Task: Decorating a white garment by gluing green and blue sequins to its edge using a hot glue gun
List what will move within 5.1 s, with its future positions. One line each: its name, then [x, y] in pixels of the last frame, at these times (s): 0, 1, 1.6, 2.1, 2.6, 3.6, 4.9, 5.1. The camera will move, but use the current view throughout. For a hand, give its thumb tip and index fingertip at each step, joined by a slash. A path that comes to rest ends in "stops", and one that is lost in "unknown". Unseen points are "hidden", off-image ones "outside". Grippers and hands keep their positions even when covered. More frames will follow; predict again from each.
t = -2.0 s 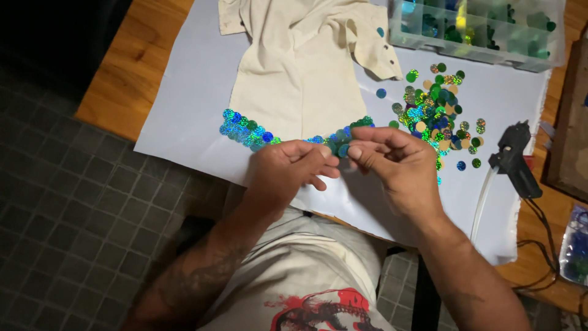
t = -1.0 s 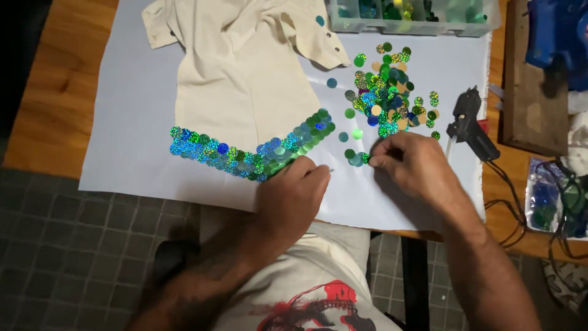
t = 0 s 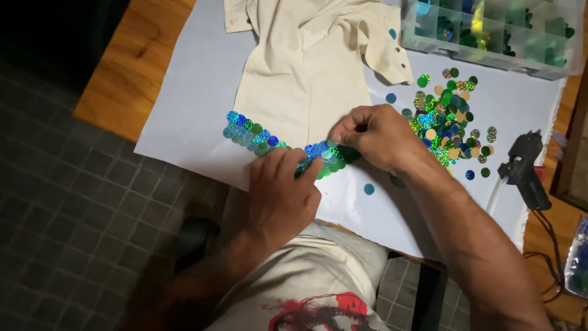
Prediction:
dark blue sequin: hidden hidden hidden hidden [477, 175] [432, 137] [402, 160] [397, 162]
left hand: [309, 181]/[322, 162] [318, 180]/[328, 145] [312, 177]/[325, 146] [313, 181]/[333, 147] [315, 180]/[342, 145] [402, 151]/[396, 139] [368, 178]/[371, 168] [370, 175]/[369, 176]
right hand: [335, 137]/[336, 138] [348, 146]/[340, 140] [352, 160]/[328, 139] [390, 158]/[383, 131] [468, 183]/[475, 166] [427, 143]/[429, 127] [404, 179]/[404, 156] [394, 178]/[396, 160]

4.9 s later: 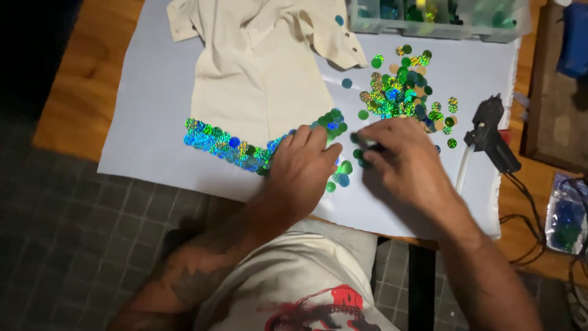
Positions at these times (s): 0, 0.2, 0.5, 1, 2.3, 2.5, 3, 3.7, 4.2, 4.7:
black hot glue gun: [489, 131] [489, 131] [489, 131] [489, 131] [489, 131] [489, 131] [489, 131] [422, 150] [346, 137] [343, 127]
dark blue sequin: [356, 139] [351, 142] [333, 177] [322, 171] [316, 134] [322, 156] [318, 160] [312, 165] stops
left hand: [332, 162]/[332, 152] [333, 159]/[331, 160] [333, 183]/[331, 180] [313, 179]/[318, 173] [279, 154]/[287, 138] [301, 159]/[308, 148] [331, 177]/[333, 186] [373, 206]/[402, 198] [363, 158]/[384, 147] [349, 136]/[363, 126]
right hand: [364, 157]/[360, 135] [355, 158]/[353, 140] [336, 189]/[332, 174] [322, 171]/[321, 172] [315, 132]/[322, 137] [327, 155]/[327, 153] [491, 167]/[510, 108] [403, 163]/[401, 147] [336, 148]/[343, 146] [337, 135]/[348, 123]

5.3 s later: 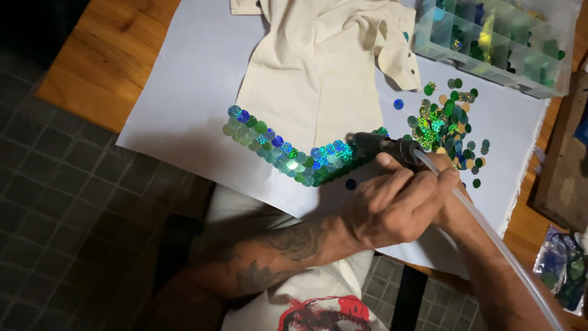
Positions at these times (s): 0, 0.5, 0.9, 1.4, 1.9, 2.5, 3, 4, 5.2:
black hot glue gun: [390, 150] [391, 150] [399, 145] [409, 140] [406, 144] [408, 145] [419, 140] [427, 134] [421, 140]
left hand: [438, 182]/[446, 172] [435, 180]/[448, 166] [443, 179]/[456, 163] [450, 173]/[457, 164] [447, 170]/[458, 157] [440, 173]/[457, 161] [466, 162]/[476, 148] [463, 153]/[472, 148] [454, 167]/[455, 160]
right hand: [401, 143]/[410, 131] [414, 145]/[417, 133] [428, 143]/[422, 134] [437, 152]/[411, 153] [417, 161]/[414, 152] [423, 168]/[430, 164] [426, 160]/[435, 158] [429, 158]/[440, 158] [430, 165]/[443, 169]

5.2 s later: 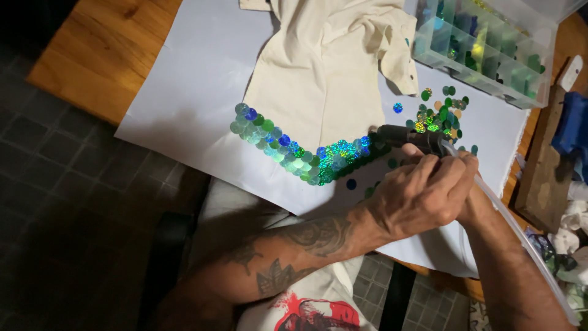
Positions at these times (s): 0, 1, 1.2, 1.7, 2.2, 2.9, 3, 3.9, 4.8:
black hot glue gun: [418, 141] [395, 147] [397, 147] [413, 144] [422, 137] [478, 171] [488, 181] hidden [494, 188]
pile of shiny mixed sequins: [441, 120] [441, 120] [441, 120] [441, 120] [441, 120] [441, 120] [441, 120] [448, 139] [442, 167]
left hand: [464, 164]/[462, 159] [437, 181]/[441, 168] [444, 183]/[447, 170] [462, 180]/[459, 172] [470, 168]/[471, 163] [422, 240]/[464, 238] [385, 190]/[391, 177] [367, 208]/[365, 184] [390, 184]/[402, 167]
right hand: [425, 166]/[438, 170] [408, 169]/[424, 177] [409, 170]/[425, 178] [417, 166]/[434, 176] [421, 156]/[441, 168] [475, 199]/[489, 163] [478, 207]/[500, 173] [453, 178]/[455, 114] [454, 198]/[461, 174]

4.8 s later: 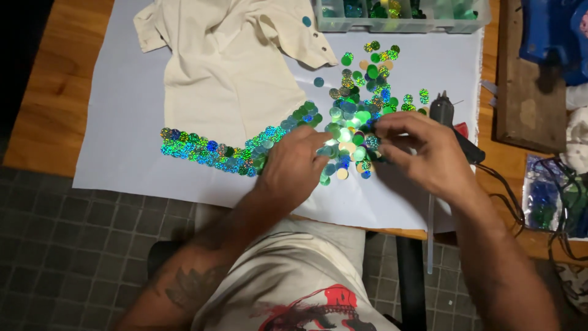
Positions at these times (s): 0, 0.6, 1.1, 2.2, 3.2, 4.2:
purple sequin: [359, 136] [361, 134] [372, 135] [321, 140] [287, 161] [264, 125]
pile of shiny mixed sequins: [360, 124] [367, 99] stops
left hand: [324, 157]/[331, 138] [344, 141]/[349, 130] [344, 131]/[346, 126] [321, 143]/[321, 137] [293, 170]/[296, 164] [282, 181]/[292, 175]
right hand: [381, 150]/[377, 124] [361, 145]/[361, 125] [371, 144]/[374, 142] [324, 142]/[321, 149] [286, 158]/[290, 158] [266, 122]/[271, 119]

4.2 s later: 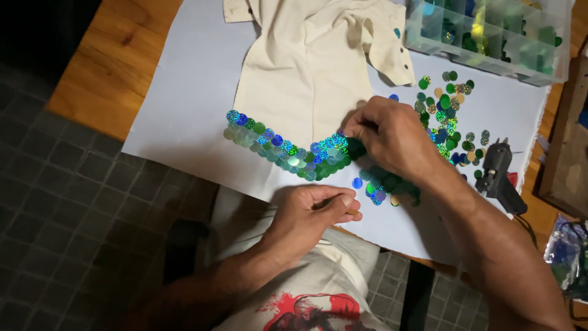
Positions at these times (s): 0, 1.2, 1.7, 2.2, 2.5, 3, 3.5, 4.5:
small bunch of mixed sequins: hidden [342, 202] [339, 199] [343, 162] [342, 160] [330, 185] hidden hidden
gold sequin: hidden hidden [348, 203] [351, 165] [354, 163] [361, 176] hidden hidden
left hand: [354, 197]/[358, 192] [340, 191]/[353, 189] [333, 185]/[351, 187] [332, 160]/[343, 169] [343, 166]/[347, 143] [329, 170]/[333, 164] [346, 191]/[350, 187] [335, 201]/[352, 193]
right hand: [343, 130]/[348, 128] [373, 155]/[369, 150] [378, 157]/[367, 157] [395, 144]/[394, 143] [366, 172]/[359, 152] [363, 185]/[358, 169] [383, 174]/[388, 175] [366, 205]/[368, 203]

